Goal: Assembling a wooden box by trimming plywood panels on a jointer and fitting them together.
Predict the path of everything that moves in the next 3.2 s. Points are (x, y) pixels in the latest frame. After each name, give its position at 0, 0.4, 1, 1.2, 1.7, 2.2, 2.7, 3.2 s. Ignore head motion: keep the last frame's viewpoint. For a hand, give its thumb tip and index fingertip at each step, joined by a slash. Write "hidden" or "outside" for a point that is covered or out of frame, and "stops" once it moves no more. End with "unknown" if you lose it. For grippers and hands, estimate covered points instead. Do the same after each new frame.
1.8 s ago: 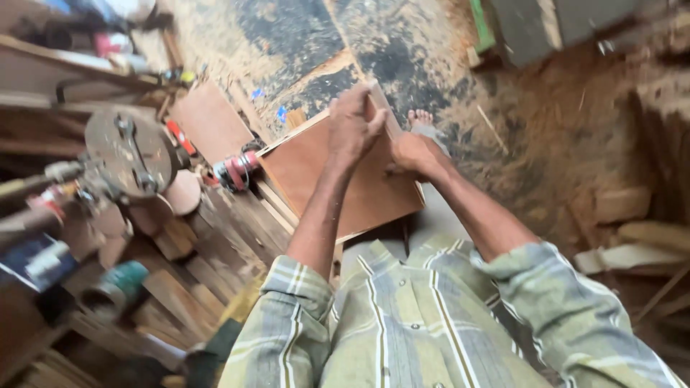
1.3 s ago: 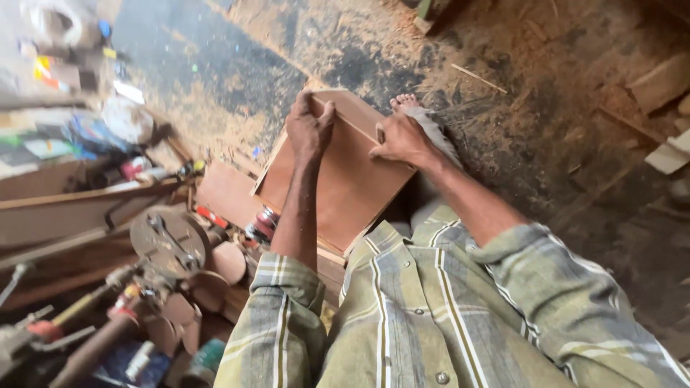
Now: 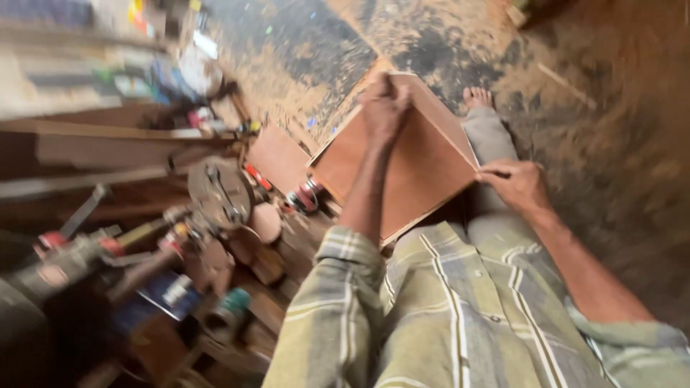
square plywood panel: (395, 167) (377, 162) (367, 156) (354, 167) (391, 119) outside outside outside
left hand: (404, 85)/(393, 81) (405, 82)/(406, 74) (389, 84)/(392, 84) (375, 88)/(374, 103) (538, 1)/(540, 19) outside outside outside
right hand: (480, 176)/(482, 169) (457, 188)/(463, 180) (442, 186)/(453, 188) (424, 188)/(437, 183) (511, 122)/(538, 44) outside outside outside

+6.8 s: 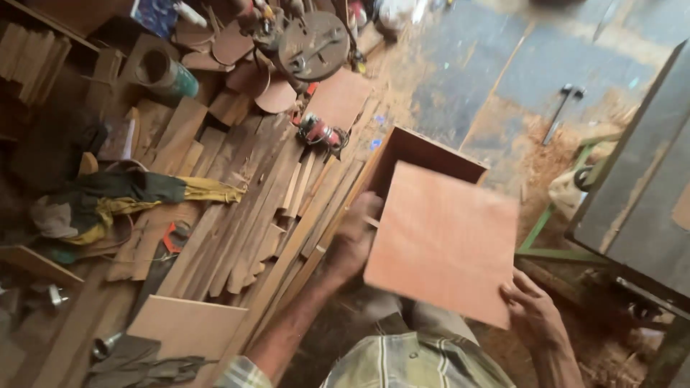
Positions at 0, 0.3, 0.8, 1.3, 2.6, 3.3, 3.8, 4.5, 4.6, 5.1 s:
square plywood panel: (444, 242) (431, 217) (440, 210) (442, 212) (437, 214) (434, 214) (423, 219) (417, 217) (438, 210) (475, 239)
left hand: (367, 215)/(367, 212) (371, 249)/(371, 224) (376, 238)/(371, 220) (375, 241)/(370, 217) (362, 233)/(363, 223) (361, 236)/(363, 230) (352, 236)/(351, 228) (344, 229)/(344, 220) (345, 229)/(345, 220) (429, 205)/(415, 149)
right hand: (505, 288)/(497, 271) (476, 255)/(478, 241) (473, 254)/(476, 240) (474, 253)/(478, 258) (467, 247)/(472, 255) (479, 248)/(482, 253) (470, 251)/(473, 256) (463, 236)/(473, 247) (454, 232)/(457, 239) (499, 278)/(491, 253)

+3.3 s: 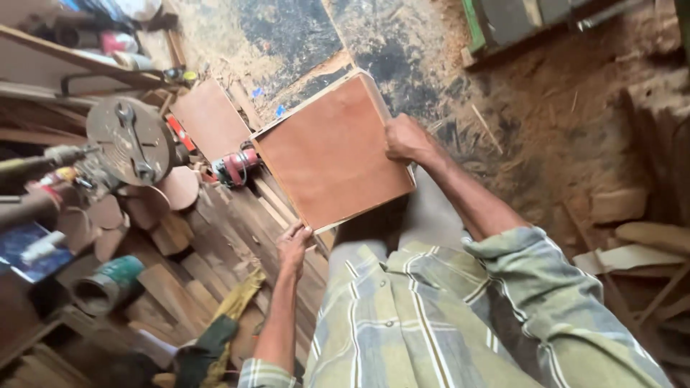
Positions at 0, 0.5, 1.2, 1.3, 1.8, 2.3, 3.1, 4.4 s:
square plywood panel: (334, 154) (334, 163) (325, 171) (323, 165) (346, 200) (434, 260) outside outside
left hand: (308, 230)/(307, 219) (304, 235)/(298, 227) (293, 237)/(287, 228) (293, 237)/(288, 227) (278, 223)/(212, 195) (378, 281)/(375, 258) (681, 119)/(655, 77) (605, 34)/outside
right hand: (390, 144)/(398, 145) (390, 149)/(397, 150) (363, 160)/(381, 157) (351, 170)/(363, 167) (392, 215)/(371, 192) (569, 226)/(604, 180) outside outside

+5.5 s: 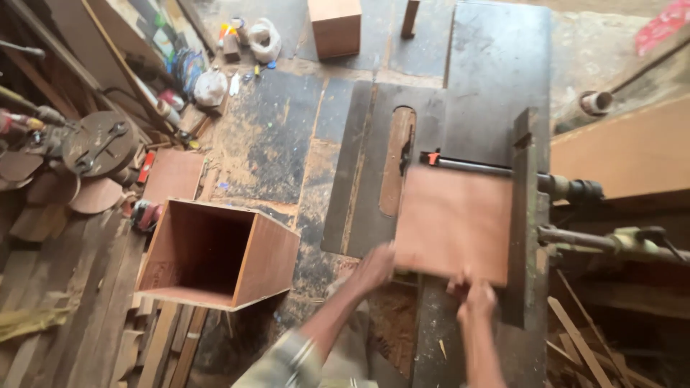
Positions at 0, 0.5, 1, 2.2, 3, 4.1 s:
square plywood panel: (454, 223) (436, 323) (447, 252) (457, 227) (257, 334) (239, 258)
left hand: (391, 258)/(397, 249) (391, 278)/(389, 281) (390, 294)/(395, 283) (400, 262)/(403, 252) outside/(255, 374) (192, 297)/(185, 285)
right hand: (469, 269)/(468, 275) (449, 373)/(442, 363) (453, 294)/(454, 292) (459, 258)/(459, 263) (260, 383)/(268, 367) (275, 267)/(288, 249)

